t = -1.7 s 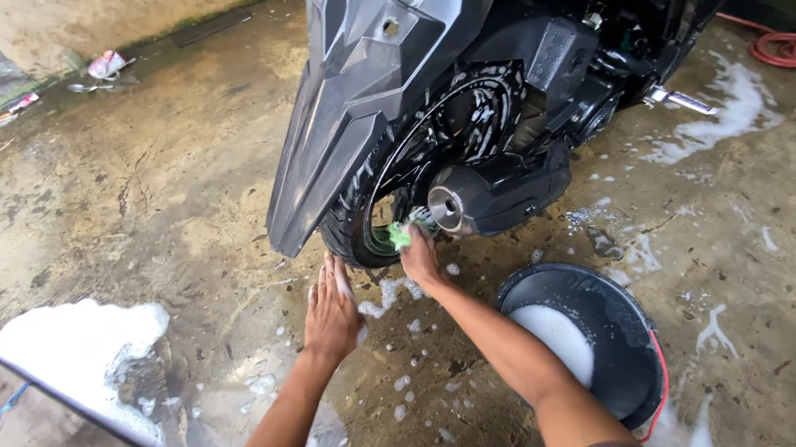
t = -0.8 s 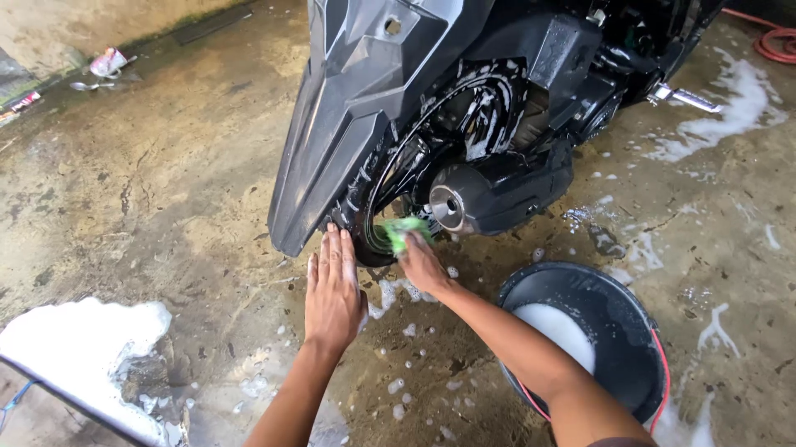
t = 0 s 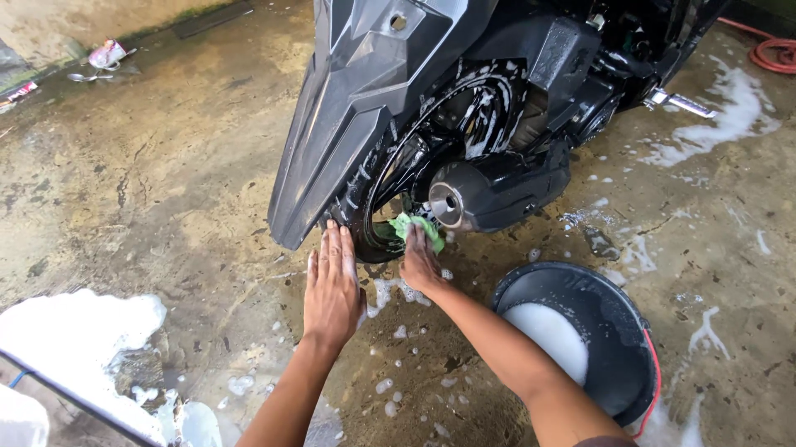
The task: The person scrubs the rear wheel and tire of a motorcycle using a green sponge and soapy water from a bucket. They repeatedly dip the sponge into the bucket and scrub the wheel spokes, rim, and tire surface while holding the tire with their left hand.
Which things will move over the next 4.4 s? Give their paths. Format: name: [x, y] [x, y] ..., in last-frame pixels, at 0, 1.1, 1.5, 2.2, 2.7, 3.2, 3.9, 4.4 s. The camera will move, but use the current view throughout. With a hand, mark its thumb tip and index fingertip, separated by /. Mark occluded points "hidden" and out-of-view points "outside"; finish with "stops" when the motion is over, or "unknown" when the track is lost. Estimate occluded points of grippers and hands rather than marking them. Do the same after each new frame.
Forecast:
green sponge: [415, 230] [427, 226] [382, 248] [383, 254] [407, 239] [376, 232] [409, 239] [388, 229]
left hand: [338, 293]/[342, 228] [355, 274]/[336, 216] [357, 279]/[334, 218] [359, 286]/[339, 226] [361, 298]/[339, 237] [352, 274]/[342, 217] [346, 276]/[342, 214] [338, 283]/[340, 219]
right hand: [403, 262]/[411, 223] [415, 256]/[423, 222] [387, 267]/[381, 229] [384, 243]/[380, 220] [411, 234]/[409, 224] [376, 210]/[378, 186] [399, 243]/[403, 228] [385, 235]/[376, 212]

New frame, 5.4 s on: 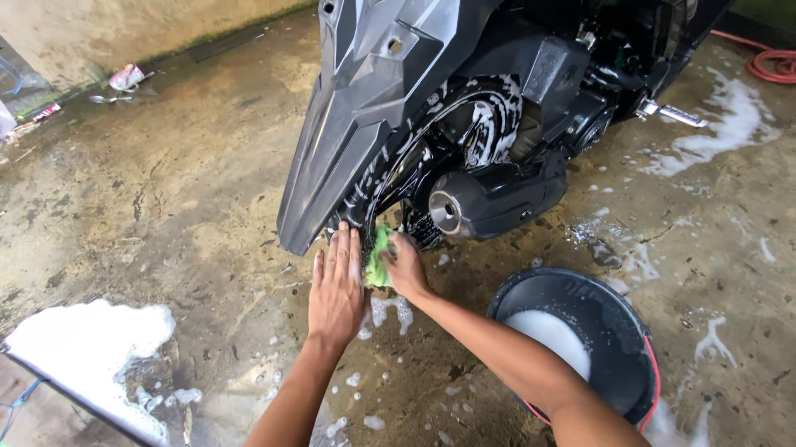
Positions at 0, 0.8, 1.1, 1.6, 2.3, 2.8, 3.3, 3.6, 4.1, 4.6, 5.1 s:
green sponge: [379, 258] [406, 255] [405, 240] [415, 242] [408, 231] [411, 227] [421, 234] [414, 231] [419, 231] [412, 219] [433, 168]
left hand: [356, 289]/[353, 231] [356, 283]/[347, 228] [363, 291]/[351, 232] [356, 296]/[353, 237] [356, 299]/[351, 246] [360, 303]/[350, 251] [354, 298]/[347, 249] [349, 300]/[347, 251] [354, 298]/[349, 247] [343, 285]/[355, 234] [366, 269]/[350, 219]
right hand: [381, 251]/[384, 238] [408, 254]/[406, 248] [413, 229]/[415, 225] [421, 229]/[432, 236] [409, 236]/[439, 227] [426, 227]/[428, 229] [420, 240]/[439, 223] [431, 222]/[420, 230] [433, 235]/[433, 240] [404, 249]/[412, 215] [412, 193]/[417, 160]

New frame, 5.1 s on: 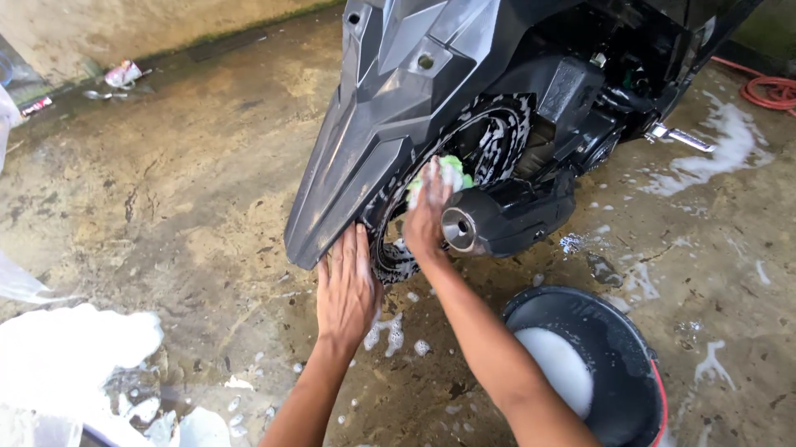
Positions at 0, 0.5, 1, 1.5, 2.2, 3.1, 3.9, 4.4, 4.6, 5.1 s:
green sponge: [440, 178] [431, 176] [416, 192] [398, 215] [393, 220] [410, 211] [423, 185] [399, 223] [401, 238] [405, 287]
left hand: [371, 279]/[359, 229] [368, 291]/[357, 232] [367, 286]/[359, 229] [367, 290]/[353, 234] [365, 290]/[356, 231] [367, 289]/[359, 230] [366, 287]/[358, 229] [368, 288]/[358, 231] [373, 281]/[370, 229] [393, 286]/[386, 286]
right hand: [418, 202]/[424, 169] [416, 187]/[423, 164] [409, 212]/[408, 181] [394, 239]/[390, 212] [390, 240]/[385, 215] [420, 235]/[409, 206] [403, 212]/[406, 181] [409, 252]/[395, 219] [406, 236]/[416, 234] [404, 264]/[400, 235]

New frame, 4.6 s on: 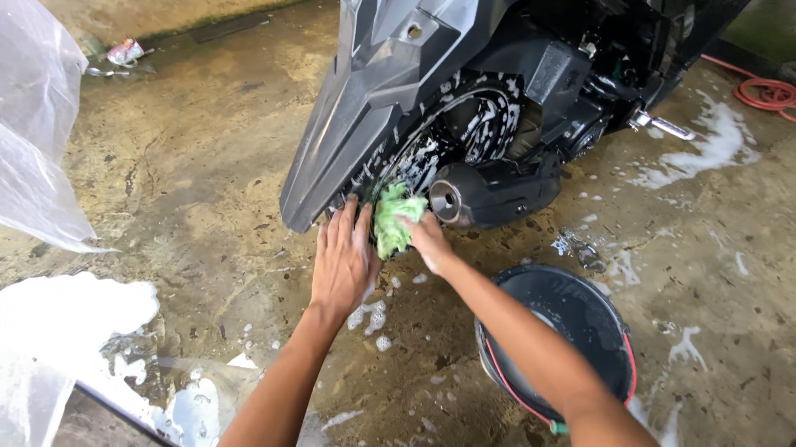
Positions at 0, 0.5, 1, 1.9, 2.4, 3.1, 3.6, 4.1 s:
green sponge: [396, 219] [398, 261] [395, 252] [405, 175] [412, 169] [419, 155] [417, 161] [406, 193]
left hand: [367, 255]/[366, 203] [387, 260]/[380, 261] [362, 239]/[366, 244] [344, 271]/[338, 266] [341, 272]/[338, 265] [361, 260]/[355, 205] [365, 265]/[359, 206] [383, 260]/[355, 208]
right hand: [401, 216]/[411, 215] [398, 239]/[395, 213] [417, 228]/[406, 230] [396, 174]/[403, 153] [390, 182]/[399, 155] [398, 169]/[409, 150] [407, 181]/[419, 152] [399, 214]/[406, 194]

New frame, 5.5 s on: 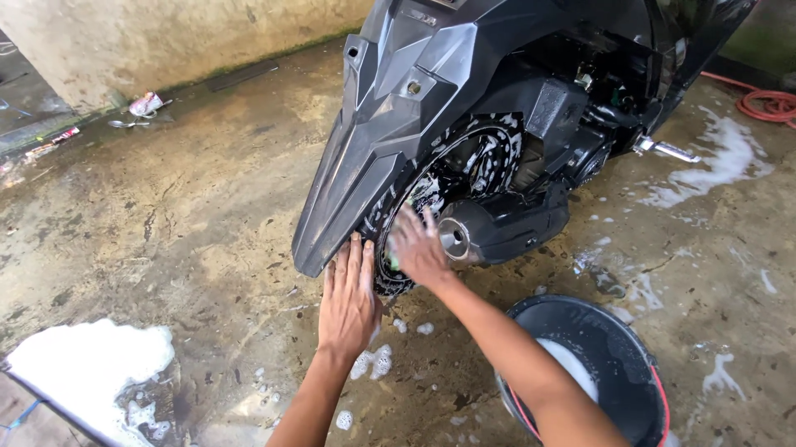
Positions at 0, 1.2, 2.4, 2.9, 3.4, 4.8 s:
green sponge: [403, 238] [404, 228] [421, 201] [413, 213] [421, 237] [405, 220]
left hand: [371, 295]/[366, 243] [369, 311]/[363, 255] [374, 312]/[364, 258] [374, 313]/[363, 259] [363, 298]/[350, 248] [365, 312]/[359, 252]
right hand: [389, 238]/[394, 224] [400, 242]/[392, 226] [399, 221]/[413, 195] [394, 238]/[402, 210] [421, 253]/[438, 235] [409, 237]/[400, 214]

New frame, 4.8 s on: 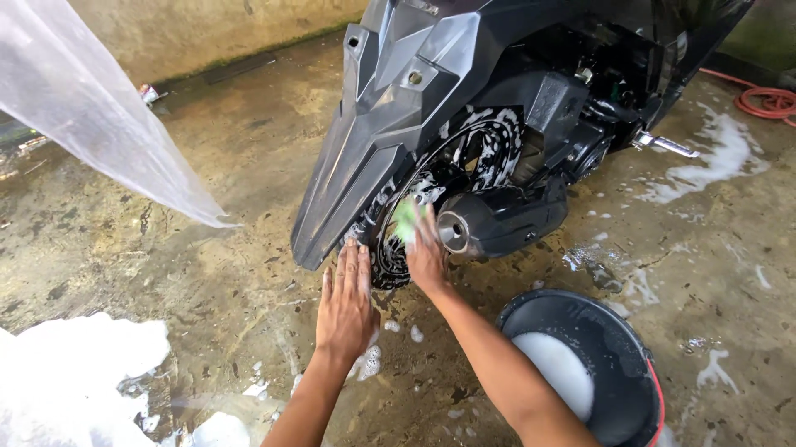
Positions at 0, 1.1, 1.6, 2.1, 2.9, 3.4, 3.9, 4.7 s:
green sponge: [407, 219] [423, 194] [416, 203] [436, 179] [414, 204] [429, 180] [424, 186] [426, 195]
left hand: [366, 309]/[361, 250] [364, 316]/[361, 268] [368, 298]/[370, 244] [371, 292]/[368, 237] [368, 296]/[367, 241] [370, 298]/[367, 241] [382, 284]/[371, 231] [377, 284]/[364, 234]
right hand: [410, 236]/[402, 212] [411, 227]/[414, 205] [407, 229]/[398, 197] [409, 196]/[424, 168] [395, 238]/[400, 197] [405, 200]/[414, 172] [405, 213]/[416, 171] [398, 214]/[408, 190]

